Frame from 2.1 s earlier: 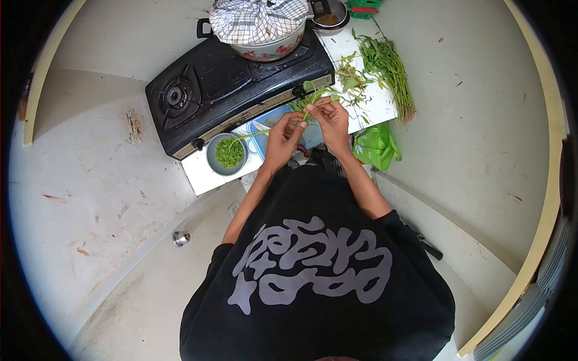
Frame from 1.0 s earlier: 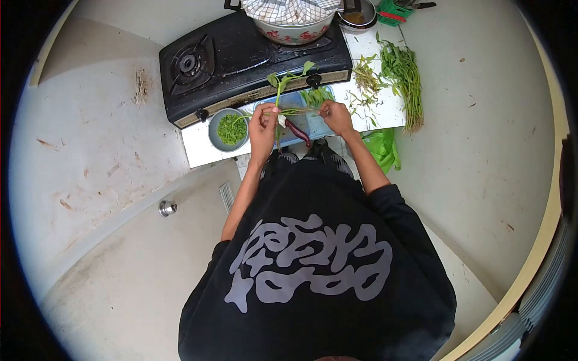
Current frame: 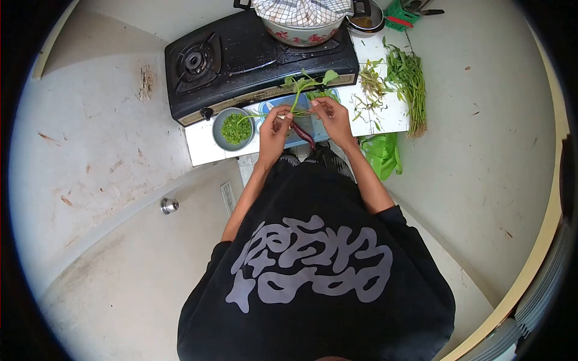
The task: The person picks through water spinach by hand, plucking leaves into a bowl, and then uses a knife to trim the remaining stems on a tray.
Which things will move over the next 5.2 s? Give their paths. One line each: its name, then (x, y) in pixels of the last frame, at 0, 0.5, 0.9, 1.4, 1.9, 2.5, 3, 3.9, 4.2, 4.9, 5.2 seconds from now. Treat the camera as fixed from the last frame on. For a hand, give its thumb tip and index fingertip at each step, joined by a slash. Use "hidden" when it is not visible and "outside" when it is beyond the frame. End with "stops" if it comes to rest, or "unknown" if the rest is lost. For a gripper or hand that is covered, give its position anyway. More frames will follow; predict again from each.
water spinach stalk: (290, 116) (303, 117) (305, 116) (304, 115) (274, 106) (268, 113) (278, 108) (307, 112) (301, 112) (307, 110) (306, 111)
broad water spinach leaf: hidden hidden hidden hidden hidden hidden hidden (327, 61) (318, 99) (315, 97) (312, 97)
left hand: (291, 117)/(292, 111) (310, 120)/(310, 112) (312, 119)/(315, 110) (310, 117)/(313, 111) (276, 106)/(276, 101) (270, 114)/(268, 108) (278, 110)/(278, 106) (321, 113)/(316, 103) (317, 111)/(314, 103) (319, 110)/(321, 104) (318, 112)/(320, 108)
right hand: (312, 105)/(311, 104) (323, 100)/(329, 97) (332, 101)/(336, 100) (335, 102)/(340, 102) (332, 111)/(337, 110) (326, 112)/(330, 110) (326, 112)/(329, 108) (321, 97)/(324, 90) (321, 104)/(327, 92) (322, 110)/(322, 101) (322, 108)/(320, 105)

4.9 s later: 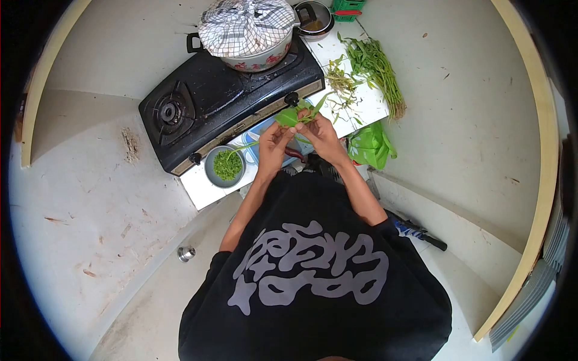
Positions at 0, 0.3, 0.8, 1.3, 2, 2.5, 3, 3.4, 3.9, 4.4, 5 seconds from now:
water spinach stalk: (284, 132) (283, 133) (283, 137) (262, 139) (248, 152) (254, 143) (267, 140) (271, 137) (270, 133) (251, 138) (250, 142)
broad water spinach leaf: (287, 117) (285, 118) (286, 125) (273, 120) (236, 133) (247, 122) (288, 120) (293, 115) (304, 98) (296, 115) (301, 117)
left hand: (295, 129)/(295, 122) (294, 130)/(296, 125) (297, 136)/(298, 132) (274, 133)/(272, 130) (248, 150)/(248, 147) (256, 140)/(257, 133) (279, 130)/(281, 124) (288, 123)/(288, 123) (280, 120)/(283, 119) (252, 130)/(255, 127) (253, 135)/(256, 130)
right hand: (297, 127)/(296, 119) (297, 126)/(295, 123) (299, 130)/(297, 129) (299, 130)/(301, 127) (310, 129)/(310, 128) (313, 122)/(312, 119) (285, 126)/(284, 115) (293, 121)/(294, 115) (300, 119)/(303, 117) (314, 123)/(317, 121) (313, 125)/(313, 124)

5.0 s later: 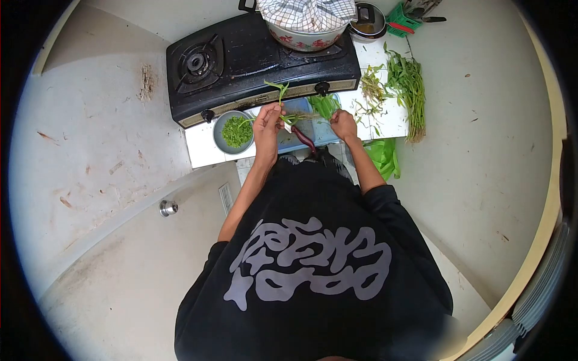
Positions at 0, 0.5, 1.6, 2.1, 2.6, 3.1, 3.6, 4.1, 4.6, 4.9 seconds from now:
water spinach stalk: (273, 115) (285, 113) (299, 117) (294, 116) (281, 115) (274, 117) (270, 109) (261, 115) (257, 121) (254, 122)
bare water spinach stem: (294, 117) (294, 117) (294, 117) (294, 117) (294, 117) (294, 117) (294, 117) (271, 120) (259, 125) (254, 123)
left hand: (278, 109)/(282, 105) (293, 107)/(297, 103) (324, 114)/(325, 114) (323, 116)/(323, 115) (302, 110)/(303, 112) (292, 113)/(295, 113) (262, 103)/(266, 101) (229, 117)/(231, 116) (229, 125)/(230, 123) (224, 122)/(227, 121)
right hand: (334, 120)/(334, 119) (335, 109)/(335, 105) (332, 112)/(333, 111) (356, 115)/(358, 115) (329, 115)/(330, 113) (322, 114)/(323, 112) (309, 125)/(307, 114) (296, 118)/(294, 112) (291, 125)/(287, 117) (290, 121)/(286, 117)

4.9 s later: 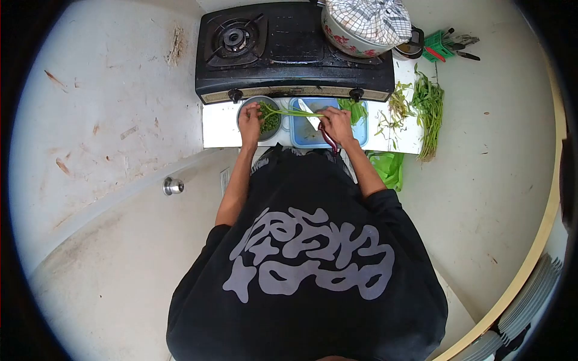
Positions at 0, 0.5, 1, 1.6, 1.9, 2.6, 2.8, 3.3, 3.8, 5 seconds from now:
knife with dark red handle: (319, 125) (319, 125) (319, 125) (319, 125) (319, 125) (317, 123) (316, 123) (335, 133) (347, 144) (323, 140)
water spinach stalk: (286, 112) (285, 110) (298, 126) (299, 127) (302, 127) (288, 136) (287, 148) (291, 144) (303, 130) (301, 132)
bare water spinach stem: (291, 114) (284, 112) (296, 122) (299, 125) (304, 129) (306, 140) (306, 150) (310, 147) (320, 134) (321, 136)
left hand: (256, 106)/(258, 105) (298, 115)/(299, 104) (308, 129)/(310, 129) (310, 128)/(312, 132) (311, 128)/(313, 132) (297, 133)/(299, 134) (296, 144)/(296, 143) (299, 141)/(297, 139) (312, 129)/(311, 125) (317, 129)/(315, 125)
right hand: (323, 119)/(318, 115) (319, 124)/(316, 117) (327, 134)/(332, 121) (325, 131)/(341, 117) (329, 127)/(342, 114) (328, 143)/(331, 131) (328, 139)/(329, 129) (352, 142)/(350, 148) (354, 155)/(356, 156) (332, 155)/(338, 151)

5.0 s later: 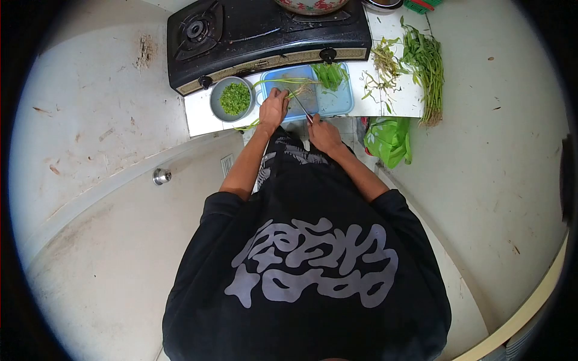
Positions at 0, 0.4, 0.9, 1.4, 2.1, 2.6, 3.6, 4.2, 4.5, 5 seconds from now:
knife with dark red handle: (305, 112) (303, 110) (304, 110) (301, 108) (304, 113) (304, 112) (311, 108) (315, 108) (321, 115) (324, 121)
water spinach stalk: (272, 106) (273, 106) (274, 106) (276, 107) (277, 107) (279, 106) (231, 92) (228, 81) (243, 77) (239, 79)
bare water spinach stem: (275, 103) (276, 104) (276, 104) (278, 104) (278, 103) (279, 103) (247, 89) (251, 84) (262, 83) (254, 83)
bare water spinach stem: (282, 80) (282, 80) (282, 80) (282, 80) (282, 80) (282, 80) (282, 80) (283, 79) (297, 81) (296, 77)
left hand: (289, 99)/(287, 96) (290, 99)/(288, 96) (290, 99)/(289, 95) (290, 99)/(289, 95) (290, 99)/(288, 94) (291, 99)/(288, 94) (270, 88)/(274, 81) (280, 82)/(283, 76) (293, 83)/(301, 77) (288, 82)/(295, 74)
right hand: (310, 125)/(318, 121) (308, 121)/(315, 118) (309, 124)/(314, 121) (307, 125)/(312, 120) (310, 130)/(315, 125) (310, 129)/(316, 124) (311, 123)/(319, 127) (306, 118)/(314, 122) (311, 127)/(316, 131) (312, 130)/(316, 134)

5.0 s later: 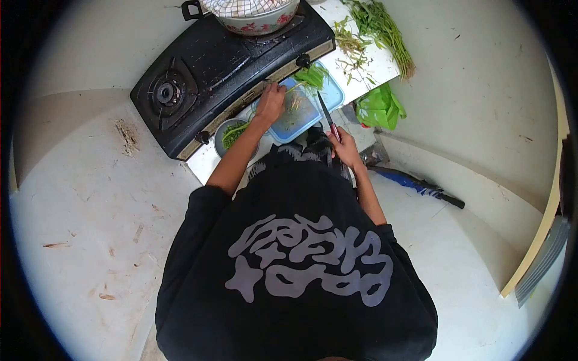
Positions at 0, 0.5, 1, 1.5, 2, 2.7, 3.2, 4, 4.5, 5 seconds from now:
knife with dark red handle: (330, 120) (318, 101) (321, 87) (302, 90) (310, 73) (330, 51) (331, 62) (338, 78) (328, 93) (319, 95)
bare water spinach stem: (283, 94) (266, 96) (261, 87) (244, 89) (255, 85) (284, 96) (294, 101) (295, 116) (302, 135) (293, 132)
left hand: (280, 101)/(283, 91) (267, 100)/(268, 94) (269, 89)/(270, 82) (240, 92)/(244, 86) (259, 88)/(258, 80) (287, 103)/(288, 91) (302, 104)/(305, 99) (311, 122)/(303, 113) (315, 128)/(313, 127) (302, 129)/(301, 127)
right hand: (327, 133)/(329, 135) (314, 114)/(315, 118) (312, 95)/(315, 98) (299, 101)/(299, 107) (306, 87)/(304, 90) (305, 70)/(299, 65) (312, 83)/(306, 78) (325, 97)/(322, 94) (320, 115)/(321, 111) (313, 119)/(311, 110)

